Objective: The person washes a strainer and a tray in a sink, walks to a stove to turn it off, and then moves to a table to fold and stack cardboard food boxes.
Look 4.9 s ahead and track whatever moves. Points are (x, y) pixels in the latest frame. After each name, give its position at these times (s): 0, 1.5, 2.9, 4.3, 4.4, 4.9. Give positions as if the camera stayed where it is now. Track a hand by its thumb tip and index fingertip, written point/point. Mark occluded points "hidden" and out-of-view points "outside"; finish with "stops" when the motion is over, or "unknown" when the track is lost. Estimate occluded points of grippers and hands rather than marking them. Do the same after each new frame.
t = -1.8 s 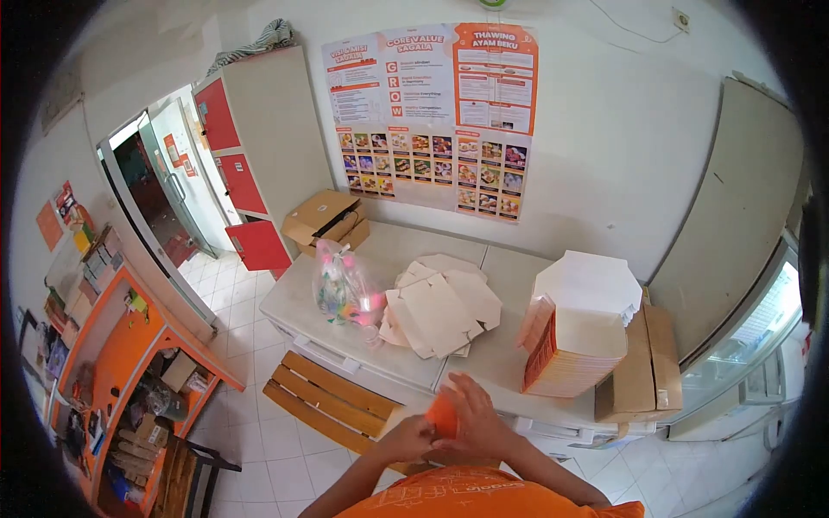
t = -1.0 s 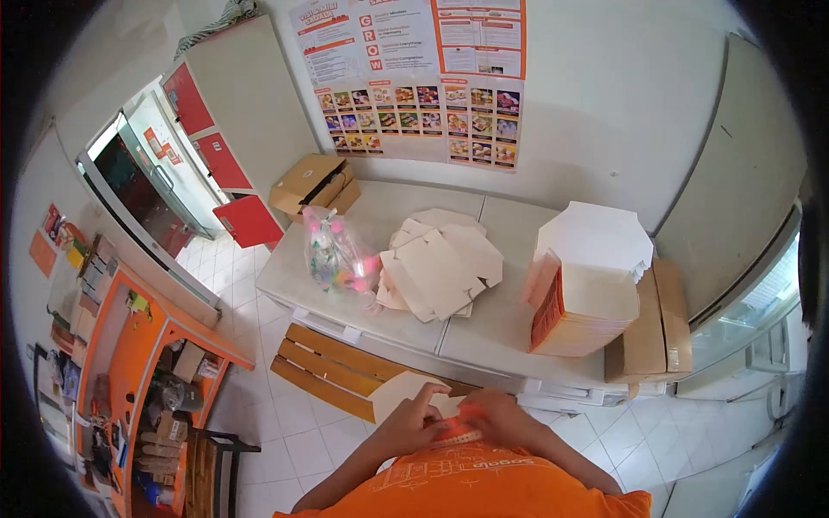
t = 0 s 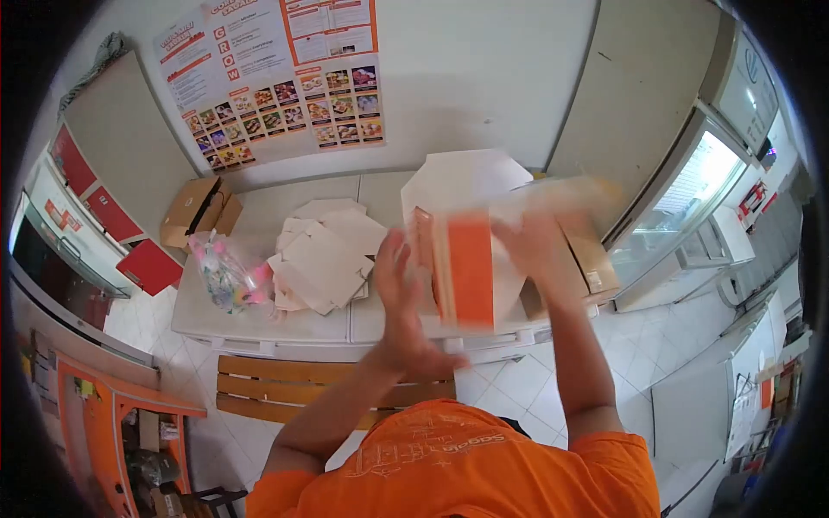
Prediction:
orange, yellow and green cardboard food box: (499, 259) (473, 225) (468, 219) stops
orange, yellow and green cardboard food box: (328, 263) (332, 261) (358, 411) outside outside outside
left hand: (468, 313)/(423, 245) (393, 266)/(385, 239) (327, 430)/(332, 420) outside outside outside
right hand: (497, 219)/(513, 197) (512, 217)/(518, 209) (373, 449)/(346, 440) outside outside outside

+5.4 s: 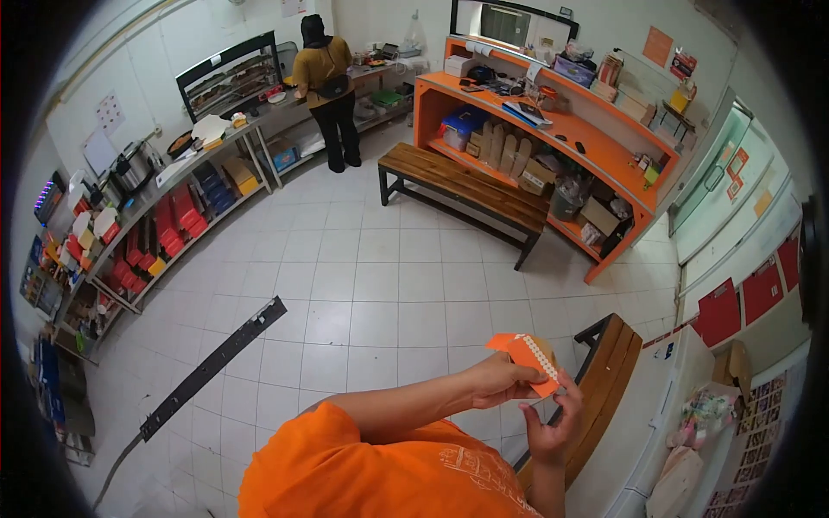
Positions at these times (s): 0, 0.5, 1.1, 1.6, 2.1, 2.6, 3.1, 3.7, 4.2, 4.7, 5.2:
orange, yellow and green cardboard food box: (528, 365) (524, 372) (530, 458) (613, 510) hidden hidden hidden hidden hidden hidden hidden
orange, yellow and green cardboard food box: (676, 482) (676, 482) (676, 482) (676, 482) (676, 482) (676, 482) (676, 482) (668, 494) (670, 501) (686, 516) (682, 497)
left hand: (543, 368)/(552, 362) (539, 378)/(542, 381) (551, 469)/(583, 450) outside unknown
right hand: (531, 399)/(555, 391) (533, 389)/(546, 377) (562, 481)/(560, 478) outside unknown

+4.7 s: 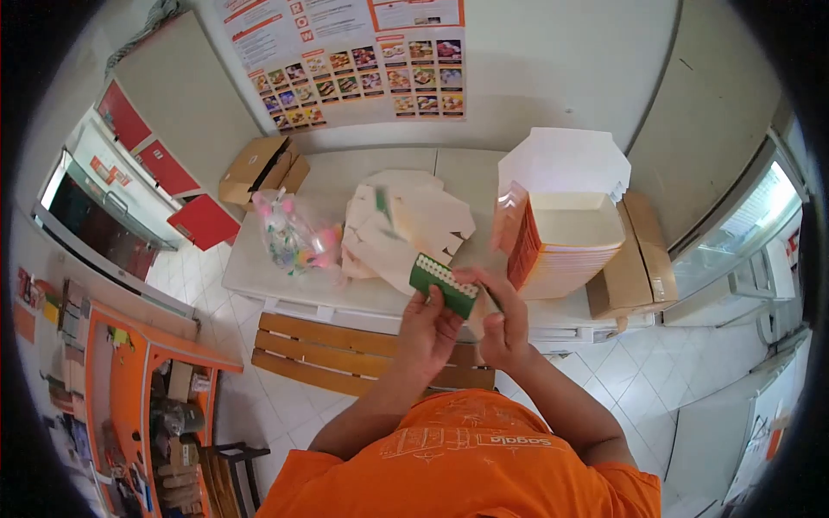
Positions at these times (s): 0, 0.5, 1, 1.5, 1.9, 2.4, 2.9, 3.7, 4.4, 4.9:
orange, yellow and green cardboard food box: (438, 265) (406, 295) (459, 380) (434, 331) (395, 328) (367, 376) (418, 381) (396, 355) (585, 178) (575, 203)
left hand: (431, 282)/(439, 273) (433, 323)/(433, 307) (440, 374)/(422, 346) (388, 348)/(343, 332) (370, 357)/(368, 339) (342, 371)/(355, 367) (407, 401)/(398, 388) (425, 378)/(380, 354) (540, 220)/(535, 196) (536, 225)/(538, 199)
right hand: (460, 325)/(452, 287) (452, 340)/(453, 298) (460, 363)/(459, 344) (473, 348)/(482, 313) (413, 378)/(423, 356) (373, 384)/(376, 379) (407, 367)/(405, 353) (442, 323)/(438, 316) (601, 196)/(617, 174) (616, 207)/(616, 185)

